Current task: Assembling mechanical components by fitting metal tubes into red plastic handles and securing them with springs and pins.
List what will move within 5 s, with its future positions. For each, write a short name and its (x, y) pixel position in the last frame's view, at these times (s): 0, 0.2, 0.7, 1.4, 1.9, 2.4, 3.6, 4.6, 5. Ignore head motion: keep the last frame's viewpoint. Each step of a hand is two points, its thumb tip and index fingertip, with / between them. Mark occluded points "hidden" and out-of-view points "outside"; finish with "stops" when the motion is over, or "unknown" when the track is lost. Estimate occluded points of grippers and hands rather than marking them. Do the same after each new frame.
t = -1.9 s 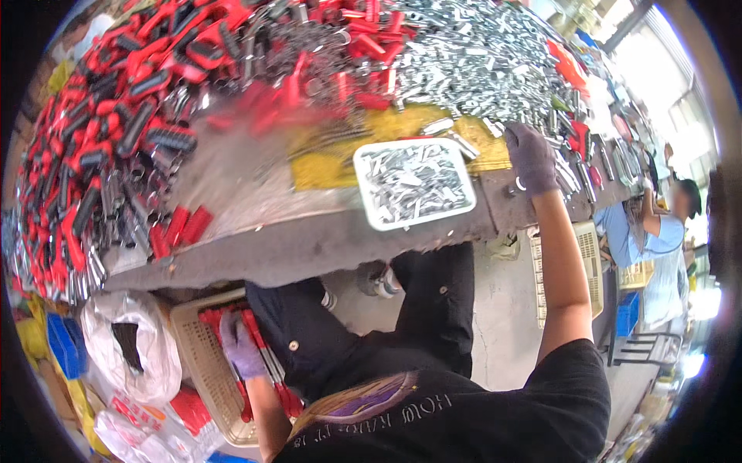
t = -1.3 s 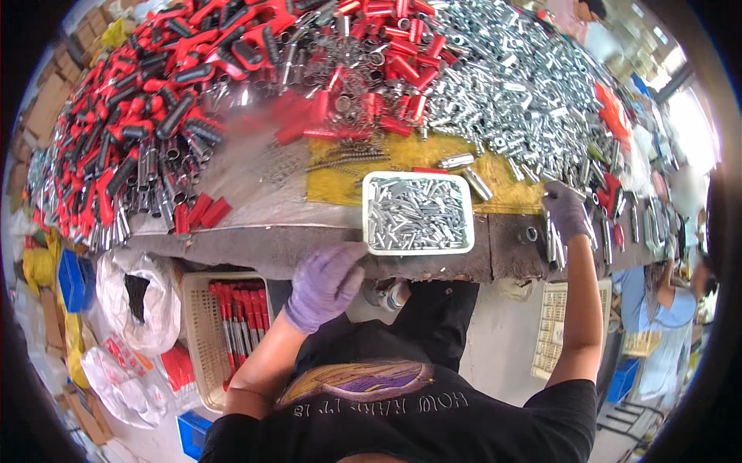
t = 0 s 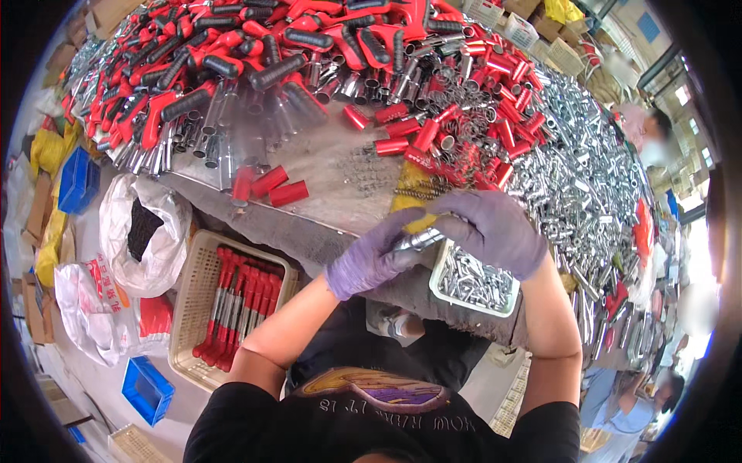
steel inner shaft: (417, 240) (380, 203) (383, 196) (444, 326) (450, 345) (432, 352) (390, 331) (376, 333) (369, 335)
slotted chrome tube: hidden (399, 80) (419, 90) (478, 298) (489, 314) (464, 313) (422, 282) (452, 308) (402, 283)
left hand: (417, 253)/(421, 222) (379, 229)/(376, 202) (369, 216)/(374, 205) (450, 312)/(459, 310) (465, 333)/(469, 325) (460, 338)/(468, 299) (414, 303)/(417, 297) (434, 331)/(442, 296) (396, 303)/(403, 292)
right hand: (455, 205)/(449, 197) (393, 98)/(409, 96) (447, 93)/(446, 82) (522, 248)/(510, 240) (532, 267)/(517, 264) (493, 269)/(492, 262) (465, 291)/(456, 271) (481, 292)/(474, 277) (499, 166)/(514, 165)

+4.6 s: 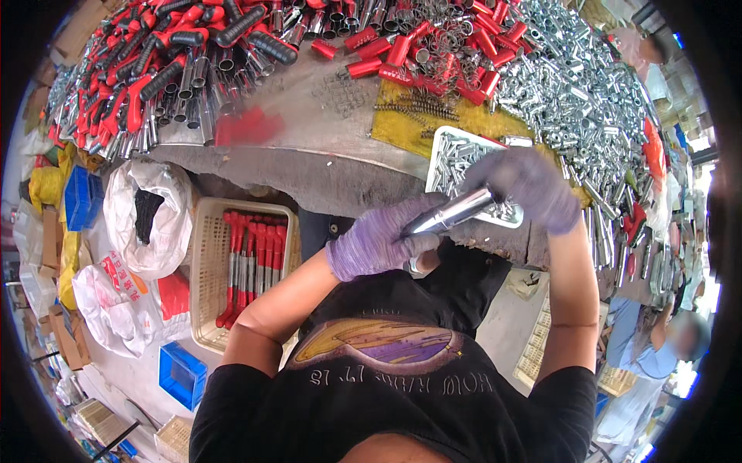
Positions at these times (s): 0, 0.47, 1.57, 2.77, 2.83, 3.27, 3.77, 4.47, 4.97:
slotted chrome tube: (452, 213) (395, 193) (424, 208) (347, 147) (348, 147) (354, 148) (352, 151) (378, 161) (433, 185)
red metal sleeve: hidden (495, 81) (467, 179) (367, 117) (371, 116) (384, 120) (381, 124) (415, 146) (472, 186)
coil spring: hidden hidden hidden hidden hidden (415, 60) (412, 94) (456, 130) hidden
red and black pistol-grip handle: hidden hidden hidden hidden hidden hidden (309, 41) (548, 76) (540, 197)
left hand: (436, 243)/(441, 203) (390, 213)/(400, 205) (419, 229)/(418, 212) (368, 148)/(353, 115) (370, 150)/(357, 119) (378, 155)/(371, 117) (378, 156)/(372, 120) (401, 182)/(404, 145) (446, 213)/(456, 171)
right hand: (479, 188)/(471, 176) (491, 78)/(508, 79) (476, 203)/(481, 158) (397, 108)/(400, 101) (400, 103)/(404, 92) (440, 55)/(428, 42) (295, 40)/(307, 23) (537, 94)/(527, 41) (542, 211)/(536, 183)

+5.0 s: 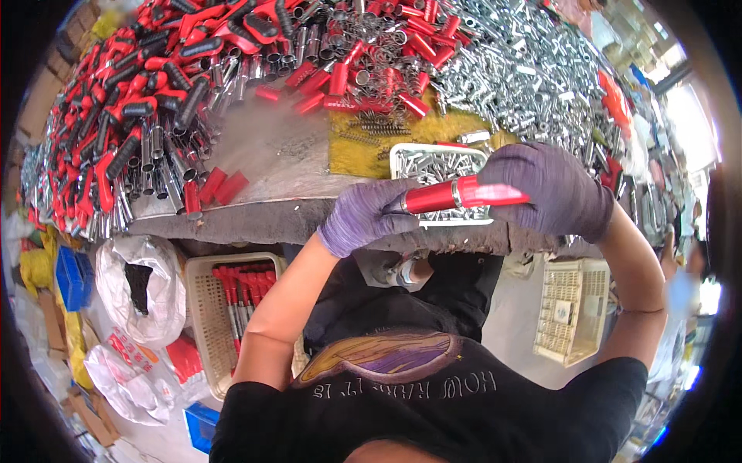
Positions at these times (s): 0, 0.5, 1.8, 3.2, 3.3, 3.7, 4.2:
slotted chrome tube: (395, 205) (393, 221) (377, 234) (332, 210) (335, 184) (200, 213) (385, 238)
red metal sleeve: (431, 198) (427, 211) (418, 242) (384, 215) (380, 195) (286, 263) hidden
red and black pistol-grip handle: (499, 192) (494, 192) (480, 259) (457, 235) (460, 225) (362, 298) (380, 284)
left hand: (415, 228)/(415, 186) (412, 227)/(399, 200) (378, 239)/(380, 213) (352, 214)/(358, 188) (331, 186)/(313, 151) (160, 196)/(184, 199) (404, 259)/(400, 240)
right hand: (504, 205)/(490, 181) (487, 221)/(482, 181) (480, 281)/(470, 259) (450, 261)/(438, 256) (446, 260)/(436, 253) (365, 313)/(350, 273) (440, 108)/(440, 102)

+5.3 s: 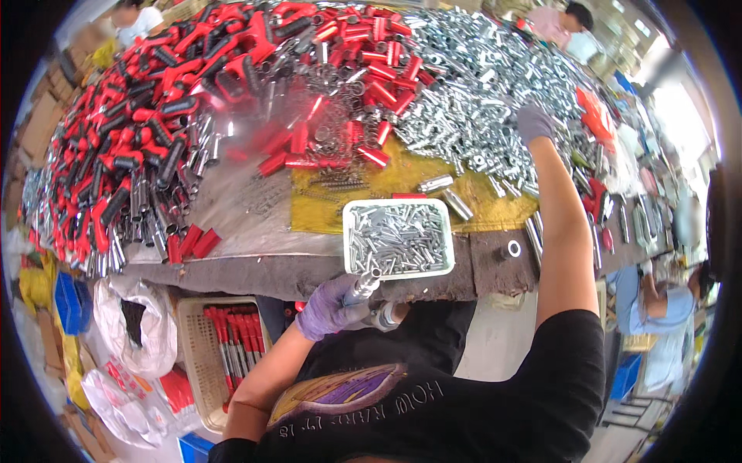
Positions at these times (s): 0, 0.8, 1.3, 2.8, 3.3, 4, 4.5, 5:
slotted chrome tube: (355, 294) (363, 287) (370, 286) (382, 336) (381, 324) hidden hidden hidden
red and black pistol-grip handle: (301, 307) (300, 312) (299, 310) (430, 355) (409, 343) hidden hidden hidden
steel nozzle cap: (527, 106) (367, 275) (381, 277) (362, 325) (369, 318) hidden hidden hidden
left hand: (367, 308)/(362, 300) (380, 301)/(378, 286) (383, 307)/(388, 279) (383, 328)/(388, 328) (399, 336)/(404, 337) (414, 347)/(421, 328) (420, 350)/(428, 332) (399, 299)/(400, 292)
right hand: (527, 118)/(527, 118) (387, 276)/(364, 261) (380, 292)/(364, 274) (416, 367)/(419, 345) (399, 349)/(402, 333) (379, 329)/(386, 307) (380, 333)/(387, 312) (384, 317)/(387, 302)

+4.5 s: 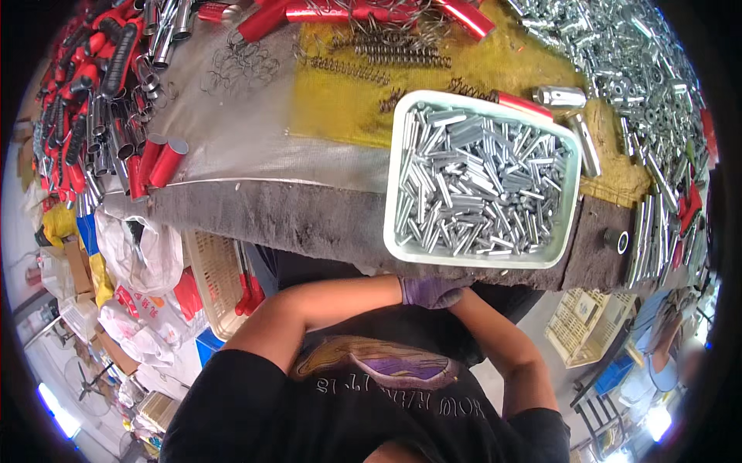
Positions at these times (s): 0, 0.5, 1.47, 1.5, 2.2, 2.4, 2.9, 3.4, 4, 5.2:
red and black pistol-grip handle: hidden hidden (262, 322) (263, 315) (263, 225) (263, 216) hidden hidden hidden hidden
steel inner shaft: hidden hidden hidden hidden hidden hidden (629, 234) (508, 322) (293, 118) (321, 109)
left hand: (455, 302)/(471, 280) (445, 225)/(448, 214) (242, 303)/(222, 289) (252, 302)/(234, 287) (278, 233)/(270, 219) (277, 229)/(277, 219) (230, 263)/(226, 245) (411, 360)/(412, 246) (289, 171)/(297, 114) (313, 159)/(318, 112)
right hand: (413, 258)/(427, 233) (422, 242)/(429, 221) (242, 326)/(253, 302) (238, 320)/(250, 300) (278, 325)/(276, 304) (288, 339)/(281, 318) (632, 200)/(636, 192) (628, 314)/(652, 226) (429, 27)/(460, 12) outside

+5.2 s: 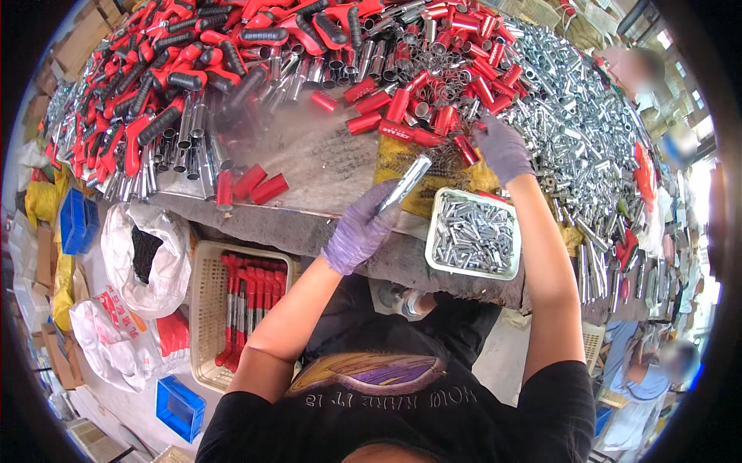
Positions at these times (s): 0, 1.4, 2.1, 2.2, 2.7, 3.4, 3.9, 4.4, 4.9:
steel inner shaft: (402, 186) (396, 175) (407, 198) (416, 232) (450, 283) (422, 314) (395, 307) (394, 306) (388, 301)
slotted chrome tube: hidden (375, 50) (494, 160) (520, 179) (530, 226) (454, 274) (427, 255) (424, 255) (415, 248)
left hand: (396, 210)/(395, 188) (390, 197)/(390, 182) (394, 211)/(400, 205) (409, 229)/(414, 223) (444, 280)/(447, 276) (450, 298)/(456, 271) (416, 279)/(420, 267) (416, 279)/(420, 275) (408, 273)/(412, 257)
right hand: (475, 132)/(485, 121) (372, 75)/(377, 71) (544, 154)/(537, 131) (565, 165)/(554, 142) (579, 202)/(571, 178) (481, 233)/(474, 227) (469, 240)/(468, 229) (470, 242)/(464, 229) (465, 235)/(464, 221)

